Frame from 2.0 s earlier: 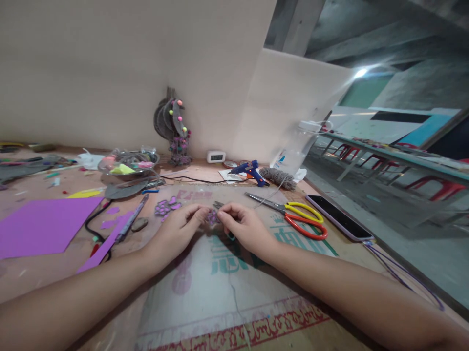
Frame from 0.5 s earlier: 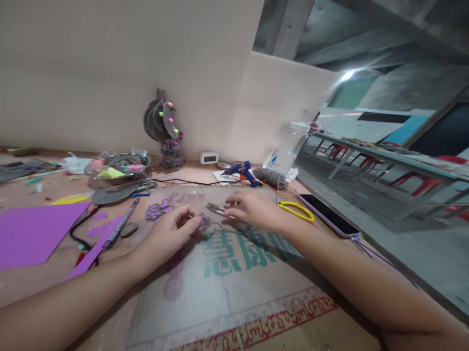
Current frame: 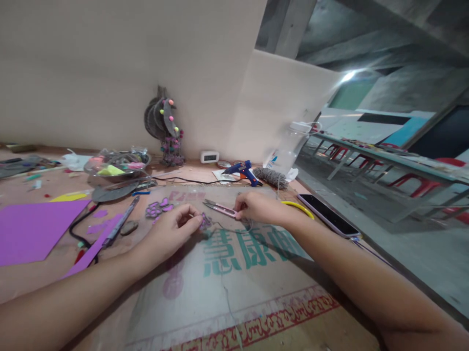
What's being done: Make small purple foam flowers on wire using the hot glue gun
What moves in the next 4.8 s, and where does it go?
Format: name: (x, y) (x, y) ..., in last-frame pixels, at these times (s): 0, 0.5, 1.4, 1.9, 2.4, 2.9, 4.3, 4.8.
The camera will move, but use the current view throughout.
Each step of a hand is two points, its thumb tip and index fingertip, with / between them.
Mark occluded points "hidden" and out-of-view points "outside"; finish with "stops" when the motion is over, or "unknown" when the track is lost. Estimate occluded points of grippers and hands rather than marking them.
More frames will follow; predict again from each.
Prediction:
pink thread snips: (223, 209) (214, 207) (216, 204) (216, 204) (217, 204) (235, 193) (228, 213) (220, 242)
gray twine strand: (238, 230) (235, 224) (230, 215) (220, 235) (211, 253) stops
right hand: (239, 217)/(238, 215) (223, 210)/(225, 203) (237, 181)/(239, 184) unknown

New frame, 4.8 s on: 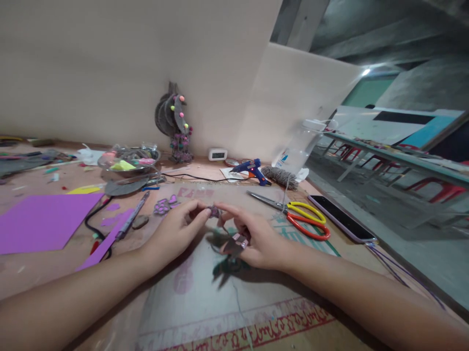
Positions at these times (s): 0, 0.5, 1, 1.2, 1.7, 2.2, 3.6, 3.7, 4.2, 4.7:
pink thread snips: (236, 242) (239, 196) (233, 206) (232, 207) (231, 208) (230, 209) (233, 204) (235, 194) (228, 207) (233, 206)
left hand: (210, 211)/(213, 216) (210, 209)/(210, 217) (210, 211)/(210, 219) (210, 211)/(210, 221) (210, 210)/(208, 220) (210, 211)/(208, 221) (210, 211)/(209, 220) (209, 210)/(208, 219) (211, 212)/(210, 222) (213, 219)/(212, 227)
right hand: (223, 248)/(215, 204) (243, 198)/(240, 193) (235, 214)/(232, 200) (234, 216)/(232, 202) (234, 216)/(232, 203) (233, 217)/(231, 204) (235, 212)/(231, 199) (239, 203)/(233, 191) (234, 211)/(227, 205) (223, 214)/(221, 218)

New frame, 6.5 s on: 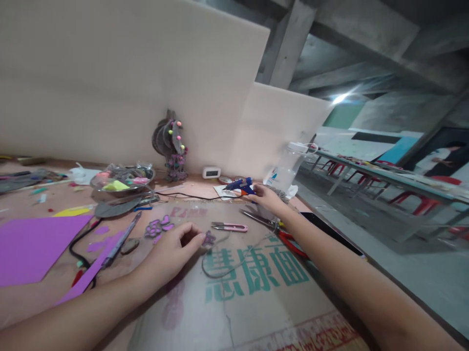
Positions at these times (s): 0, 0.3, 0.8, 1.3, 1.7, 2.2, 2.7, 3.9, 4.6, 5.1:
small purple foam flower: (209, 239) (208, 237) (203, 236) stops
blue hot glue gun: (242, 185) (244, 184) (248, 213) (235, 237) (234, 237) (234, 238) (235, 238) (237, 239) (241, 227) (243, 181)
left hand: (204, 234)/(202, 243) (203, 233)/(200, 242) (199, 232)/(196, 241) stops
right hand: (248, 196)/(250, 186) (244, 193)/(246, 188) (242, 220)/(240, 221) (232, 251)/(240, 246) (231, 248)/(235, 245) (232, 248)/(236, 247) (231, 248)/(232, 242) (232, 250)/(231, 240) (242, 235)/(238, 245) (242, 186)/(245, 186)

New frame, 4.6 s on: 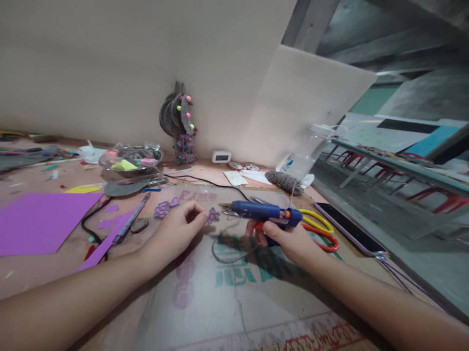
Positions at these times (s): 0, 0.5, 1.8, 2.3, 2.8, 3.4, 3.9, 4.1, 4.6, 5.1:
small purple foam flower: (213, 215) (215, 218) (224, 222) (223, 229) (220, 236) (220, 237) (232, 216) (226, 222) stops
blue hot glue gun: (264, 214) (259, 166) (255, 173) stops
left hand: (208, 212)/(206, 221) (210, 214)/(206, 223) (218, 223)/(218, 229) (219, 222)/(221, 218) (218, 226)/(215, 236) (217, 228)/(217, 236) (223, 228)/(225, 230) (222, 225)/(224, 229) (208, 230)/(208, 237) (162, 212)/(169, 211)
right hand: (261, 223)/(254, 233) (257, 171)/(259, 172) (228, 219)/(228, 224) (230, 223)/(230, 228) (226, 230)/(226, 235) (226, 231)/(226, 236) (240, 211)/(238, 216) (233, 217)/(233, 222) (236, 210)/(237, 217) (234, 214)/(234, 221)

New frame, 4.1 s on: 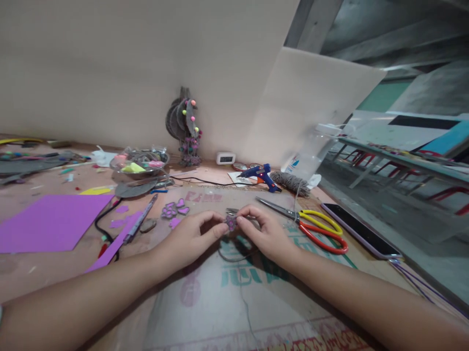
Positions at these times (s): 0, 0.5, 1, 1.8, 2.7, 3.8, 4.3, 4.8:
small purple foam flower: (231, 222) (235, 219) (233, 220) (231, 221) (228, 235) (227, 230) (228, 227) (229, 221)
larger purple flower with gray edging: (170, 210) (170, 210) (172, 205) hidden (184, 207) stops
left hand: (227, 225)/(229, 229) (213, 231)/(213, 237) (168, 212)/(175, 212) (199, 203)/(202, 206) (224, 230)/(219, 240) (225, 225)/(223, 237) (225, 231)/(222, 238) (227, 226)/(222, 237)
right hand: (238, 218)/(237, 223) (241, 210)/(242, 217) (239, 214)/(239, 221) (239, 216)/(238, 222) (233, 230)/(234, 234) (233, 227)/(232, 233) (232, 227)/(232, 230) (235, 220)/(234, 228)

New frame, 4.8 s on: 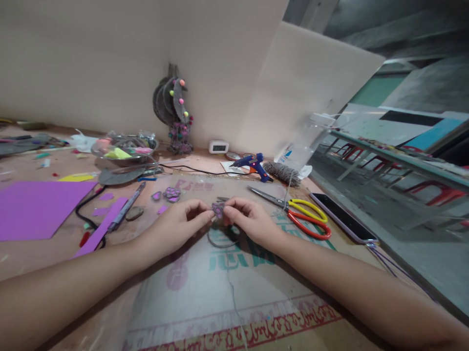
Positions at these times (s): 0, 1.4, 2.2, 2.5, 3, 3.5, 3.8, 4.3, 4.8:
small purple foam flower: (218, 209) (214, 218) (219, 211) (217, 214) (217, 216) (218, 209) (221, 204) (215, 215) (216, 212)
left hand: (216, 213)/(210, 223) (212, 207)/(206, 225) (216, 212)/(213, 222) (214, 210)/(210, 225) (218, 215)/(207, 228) (216, 218)/(219, 226) (207, 201)/(206, 219) (215, 215)/(215, 208) (194, 193)/(191, 212)
right hand: (224, 207)/(223, 215) (223, 222)/(221, 221) (224, 209)/(224, 217) (223, 211)/(223, 218) (221, 215)/(221, 221) (225, 209)/(226, 215) (228, 204)/(228, 211) (220, 218)/(221, 222) (223, 212)/(224, 218)

